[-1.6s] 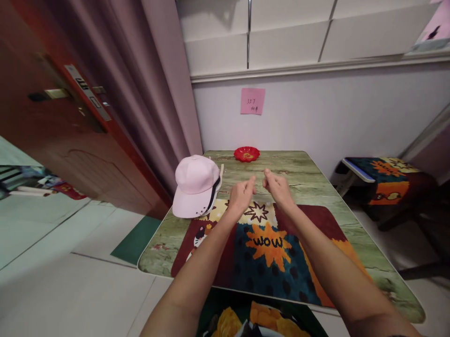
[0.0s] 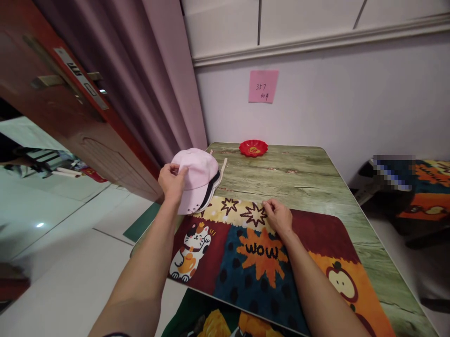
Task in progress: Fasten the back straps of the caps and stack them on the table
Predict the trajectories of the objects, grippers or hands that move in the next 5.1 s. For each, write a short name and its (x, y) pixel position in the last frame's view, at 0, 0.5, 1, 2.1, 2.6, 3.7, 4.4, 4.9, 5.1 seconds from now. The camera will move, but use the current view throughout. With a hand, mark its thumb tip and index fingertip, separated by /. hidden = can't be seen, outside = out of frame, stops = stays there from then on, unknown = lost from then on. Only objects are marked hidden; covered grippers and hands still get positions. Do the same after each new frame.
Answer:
pink baseball cap: (195, 178) (218, 166) (247, 150) (260, 185) (253, 184) (260, 183) (256, 182) (256, 177) (258, 177)
right hand: (265, 203)/(266, 210) (265, 202)/(267, 210) (275, 195)/(269, 195) (280, 201)/(294, 185) (263, 184)/(260, 178) (272, 173)/(271, 175) (272, 177)/(273, 179) (275, 170)/(276, 175) (278, 169)/(278, 170)

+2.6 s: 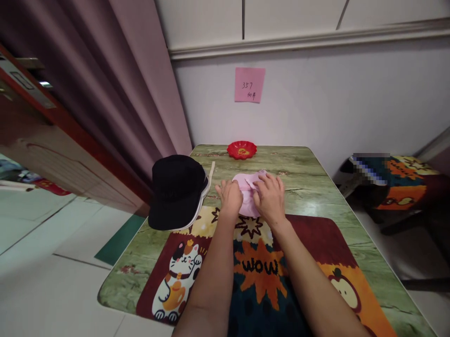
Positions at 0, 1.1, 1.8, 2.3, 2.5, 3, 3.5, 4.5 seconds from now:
pink baseball cap: (247, 193) (254, 193) (251, 192) (252, 189) (255, 190) (257, 191) (256, 194) (256, 197)
left hand: (236, 192)/(238, 189) (236, 196)/(241, 195) (243, 178)/(241, 177) (237, 173)/(234, 173) (240, 174)/(237, 174) (243, 177)/(241, 176) (249, 179)/(248, 178) (260, 185)/(258, 181)
right hand: (257, 192)/(254, 186) (267, 180)/(265, 182) (267, 184)/(267, 186) (271, 177)/(272, 182) (275, 177)/(274, 177) (284, 172)/(284, 170) (265, 174)/(265, 179) (259, 176)/(261, 185)

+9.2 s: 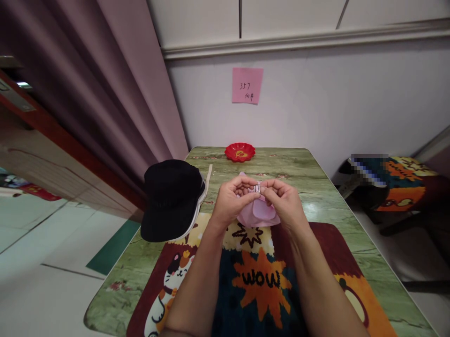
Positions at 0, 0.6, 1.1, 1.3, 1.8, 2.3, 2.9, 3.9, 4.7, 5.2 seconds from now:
left hand: (265, 196)/(257, 186) (260, 192)/(257, 186) (262, 191)/(256, 188) (262, 192)/(260, 192) (263, 191)/(258, 194) (256, 191)/(252, 193) (243, 187)/(237, 187) (249, 190)/(247, 190) (252, 182)/(252, 188) (265, 197)/(256, 186)
right hand: (259, 188)/(259, 190) (259, 185)/(258, 189) (259, 184)/(261, 189) (259, 184)/(262, 189) (258, 185)/(260, 191) (252, 193)/(250, 183) (252, 193)/(252, 185) (262, 191)/(258, 190) (255, 188)/(252, 185) (268, 182)/(264, 185)

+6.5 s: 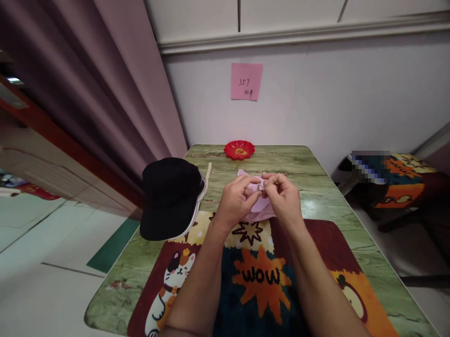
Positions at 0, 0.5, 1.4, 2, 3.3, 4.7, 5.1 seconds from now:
left hand: (259, 192)/(263, 186) (261, 194)/(261, 190) (260, 192)/(266, 187) (261, 194)/(266, 189) (253, 192)/(247, 180) (255, 189)/(245, 186) (253, 189)/(247, 190)
right hand: (265, 183)/(267, 190) (263, 184)/(267, 190) (261, 189)/(267, 194) (259, 188)/(266, 193) (255, 192)/(251, 187) (255, 192)/(252, 185) (254, 191)/(250, 184)

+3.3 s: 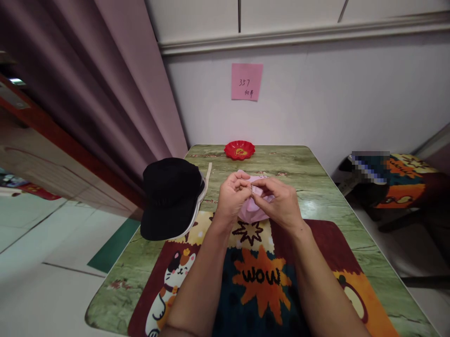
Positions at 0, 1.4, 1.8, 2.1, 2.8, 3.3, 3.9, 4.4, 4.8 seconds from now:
left hand: (253, 192)/(248, 180) (255, 189)/(245, 187) (253, 190)/(247, 190) (248, 191)/(245, 192) (245, 191)/(246, 185) (242, 188)/(241, 192) (250, 192)/(247, 195) stops
right hand: (256, 192)/(251, 188) (255, 192)/(252, 185) (255, 191)/(251, 184) (252, 192)/(250, 189) (253, 192)/(249, 188) (261, 193)/(260, 197) (253, 194)/(253, 199) stops

